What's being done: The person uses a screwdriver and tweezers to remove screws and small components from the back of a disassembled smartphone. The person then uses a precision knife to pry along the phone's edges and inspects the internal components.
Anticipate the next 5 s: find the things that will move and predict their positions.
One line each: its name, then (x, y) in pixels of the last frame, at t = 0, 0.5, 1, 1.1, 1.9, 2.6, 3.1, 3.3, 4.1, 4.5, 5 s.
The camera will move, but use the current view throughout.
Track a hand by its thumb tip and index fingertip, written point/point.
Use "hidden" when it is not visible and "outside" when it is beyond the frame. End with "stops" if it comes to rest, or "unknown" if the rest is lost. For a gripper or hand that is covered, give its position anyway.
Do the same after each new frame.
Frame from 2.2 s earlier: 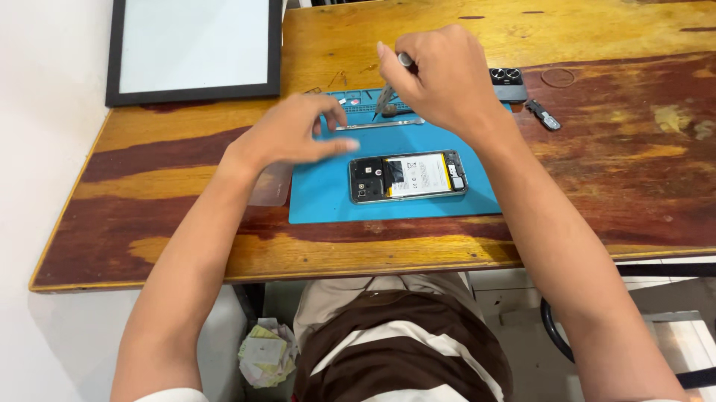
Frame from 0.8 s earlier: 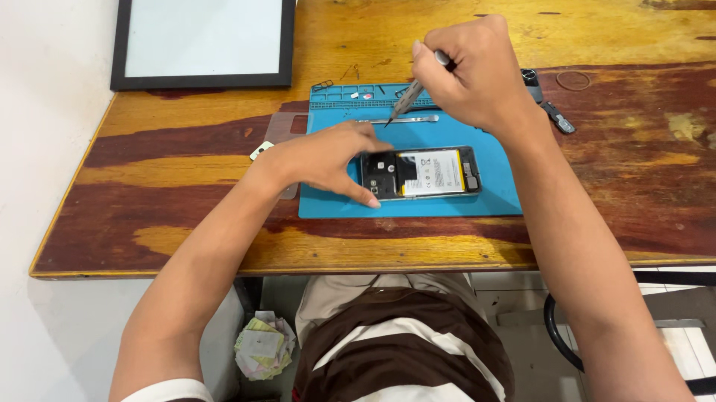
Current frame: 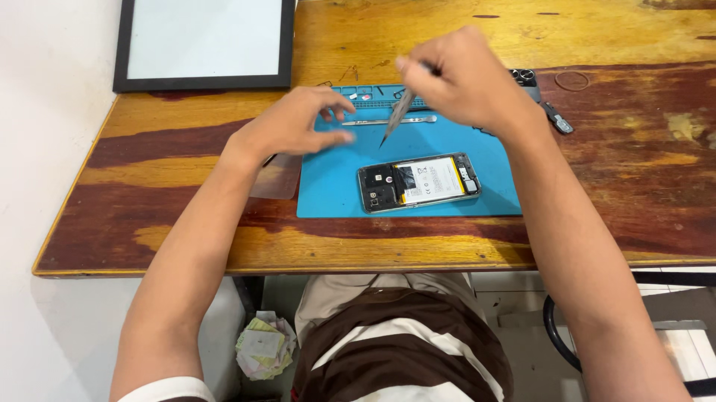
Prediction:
silver precision screwdriver: (403, 105) (380, 133) (377, 136) (374, 135) (362, 139) (360, 137) (371, 133) (367, 135) (362, 139) (361, 139) (371, 136)
left hand: (350, 141)/(353, 115) (352, 198)/(365, 162) (367, 159)/(375, 147) (372, 152)/(384, 144) (357, 147)/(354, 133) (367, 151)/(345, 132) (356, 175)/(364, 155) (356, 168)/(365, 153) (366, 156)/(362, 146) (357, 142)/(334, 138) (360, 173)/(358, 166)
right hand: (402, 65)/(427, 85) (372, 106)/(398, 115) (368, 107)/(391, 118) (364, 105)/(386, 123) (345, 109)/(371, 123) (348, 112)/(371, 122) (359, 95)/(389, 116) (355, 100)/(382, 120) (352, 103)/(369, 127) (349, 113)/(378, 123) (356, 99)/(387, 122)

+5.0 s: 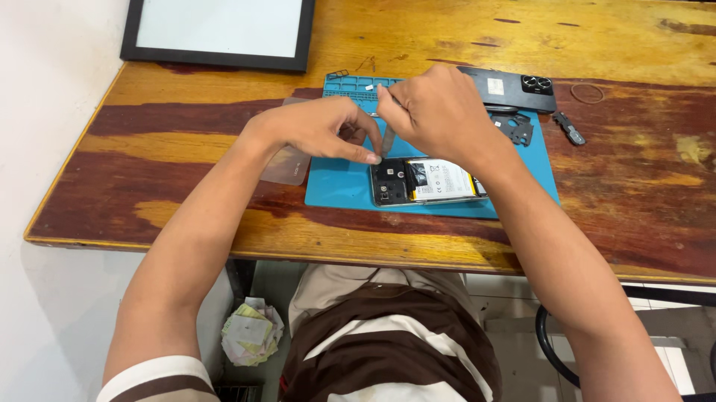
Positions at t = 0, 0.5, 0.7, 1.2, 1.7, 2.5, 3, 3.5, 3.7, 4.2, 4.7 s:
silver precision screwdriver: (390, 131) (383, 134) (378, 135) (382, 137) (383, 136) (436, 99) (466, 67) (442, 94) (429, 108) (414, 121) (414, 121)
left hand: (375, 167)/(371, 160) (380, 165)/(374, 156) (380, 146)/(369, 140) (369, 123)/(378, 124) (366, 120)/(358, 134) (394, 220)/(386, 159) (396, 221)/(399, 146) (385, 207)/(388, 146) (384, 204)/(387, 145) stops
right hand: (380, 92)/(407, 118) (375, 100)/(399, 122) (369, 103)/(396, 124) (369, 107)/(394, 122) (371, 111)/(396, 120) (441, 49)/(464, 80) (486, 14)/(512, 56) (445, 49)/(484, 79) (427, 71)/(465, 92) (414, 96)/(442, 104) (411, 94)/(440, 108)

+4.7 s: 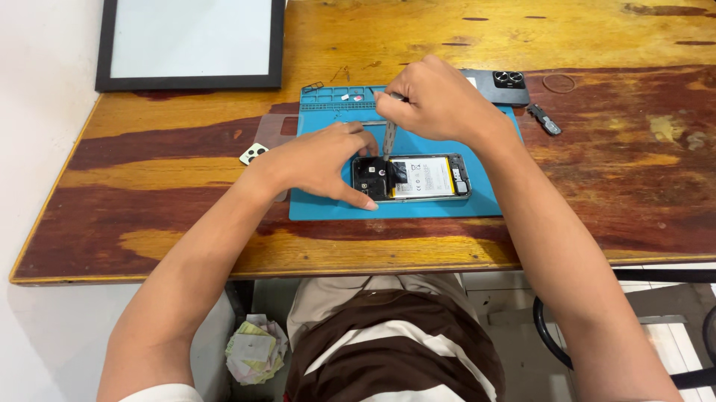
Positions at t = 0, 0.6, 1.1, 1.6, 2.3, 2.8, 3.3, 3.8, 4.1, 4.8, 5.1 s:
opened smartphone with exposed battery: (411, 178) (413, 179) (413, 179) (413, 179) (413, 179) (413, 179) (412, 178) (415, 161) (402, 132) (407, 126) (409, 97)
silver precision screwdriver: (392, 127) (395, 128) (389, 135) (383, 138) (385, 139) (386, 141) (428, 63) hidden hidden hidden hidden
left hand: (368, 210)/(369, 156) (391, 149)/(395, 135) (388, 146)/(384, 144) (380, 148)/(372, 128) (384, 144)/(362, 131) (391, 148)/(368, 139) (370, 214)/(379, 150) (373, 178)/(368, 159) (360, 113)/(340, 135) (332, 77)/(336, 103) (331, 72)/(335, 99)
right hand: (386, 101)/(416, 112) (392, 100)/(407, 111) (383, 114)/(401, 122) (371, 123)/(392, 122) (374, 120)/(398, 123) (373, 117)/(401, 123) (414, 65)/(458, 59) (421, 188)/(409, 135) (410, 135)/(425, 115) (401, 102)/(425, 113) (410, 74)/(433, 86)

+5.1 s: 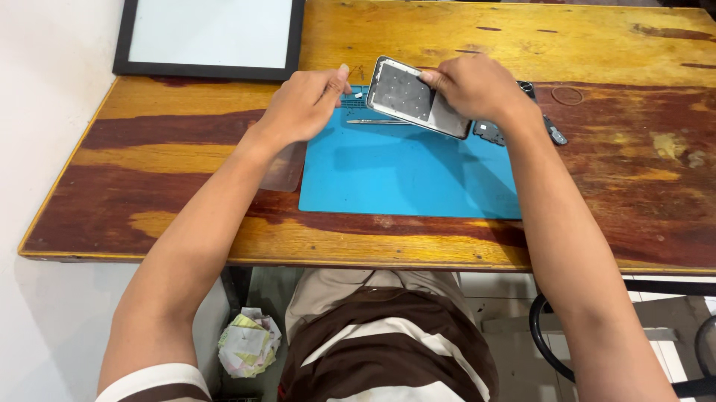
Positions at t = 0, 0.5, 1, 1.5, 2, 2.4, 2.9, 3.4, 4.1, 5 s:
opened smartphone with exposed battery: (420, 98) (404, 153) (403, 181) (409, 181) (409, 170) (418, 144) (416, 145) (410, 138) (402, 108) (409, 116)
L-shaped phone frame strip: hidden hidden hidden (457, 200) (460, 199) (465, 169) (453, 169) (453, 164) (451, 180) (451, 180)
left hand: (347, 68)/(348, 95) (335, 58)/(342, 103) (359, 102)/(344, 111) (374, 129)/(361, 151) (365, 139)/(373, 138) (371, 103)/(383, 117) (376, 167)/(393, 129) (376, 155)/(385, 123) (366, 92)/(363, 96) (368, 85)/(351, 37)
right hand: (422, 76)/(442, 89) (416, 169)/(417, 152) (413, 209)/(420, 183) (404, 212)/(408, 162) (410, 212)/(394, 140) (416, 170)/(393, 121) (414, 173)/(394, 121) (416, 170)/(401, 106) (406, 117)/(413, 103) (398, 91)/(431, 112)

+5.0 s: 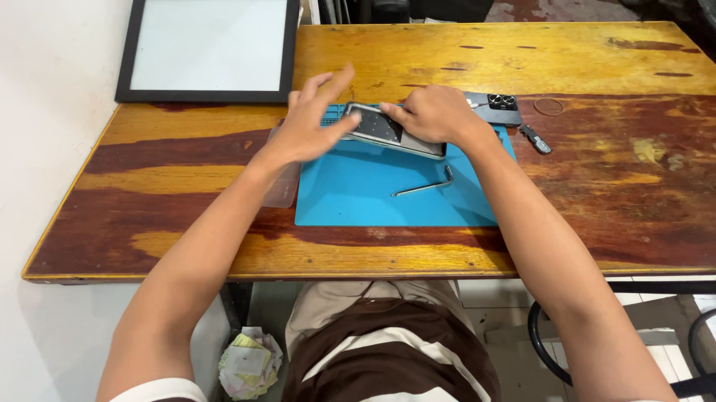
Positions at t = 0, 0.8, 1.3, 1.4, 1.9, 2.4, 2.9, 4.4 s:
opened smartphone with exposed battery: (394, 131) (356, 109) (329, 135) (330, 136) (327, 139) (326, 137) (326, 136) (294, 114)
silver precision screwdriver: hidden hidden (399, 135) (405, 130) (424, 122) (424, 129) hidden (403, 142)
thin metal pry knife: (367, 133) (367, 133) (367, 133) (367, 133) (367, 133) (367, 133) (367, 133) (374, 156)
left hand: (352, 103)/(336, 60) (337, 77)/(338, 86) (304, 65)/(366, 71) (308, 78)/(367, 73) (318, 165)/(377, 114) (327, 160)/(364, 128) (324, 155)/(362, 126) (293, 121)/(325, 111)
right hand: (383, 108)/(415, 126) (352, 97)/(382, 110) (357, 108)/(392, 140) (373, 87)/(394, 127) (416, 79)/(434, 104) (415, 101)/(439, 116) (414, 151)/(446, 145) (408, 153)/(398, 145)

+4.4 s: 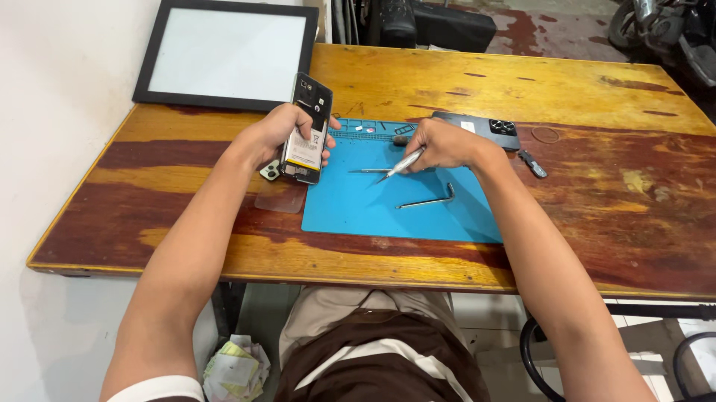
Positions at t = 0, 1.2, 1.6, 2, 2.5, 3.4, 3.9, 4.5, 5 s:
opened smartphone with exposed battery: (307, 128) (308, 130) (286, 109) (292, 113) (296, 115) stops
silver precision screwdriver: (406, 162) (386, 152) (367, 174) (379, 152) (390, 173) (415, 122) (421, 113) (435, 97) (440, 108)
thin metal pry knife: (386, 171) (376, 144) (355, 174) (370, 151) (376, 163) stops
L-shaped phone frame strip: (431, 202) (431, 202) (431, 202) (431, 202) (428, 201) (448, 173) (445, 160) (446, 125) (453, 130)
left hand: (306, 134)/(336, 128) (308, 135)/(339, 127) (287, 115)/(312, 100) (294, 120)/(315, 105) (298, 124)/(320, 109) (301, 124)/(324, 111) stops
right hand: (411, 172)/(401, 165) (396, 150)/(387, 143) (377, 178)/(372, 172) (389, 160)/(389, 152) (422, 207)/(416, 189) (430, 160)/(425, 141) (435, 154)/(427, 136) (449, 130)/(445, 118) (464, 135)/(453, 126)

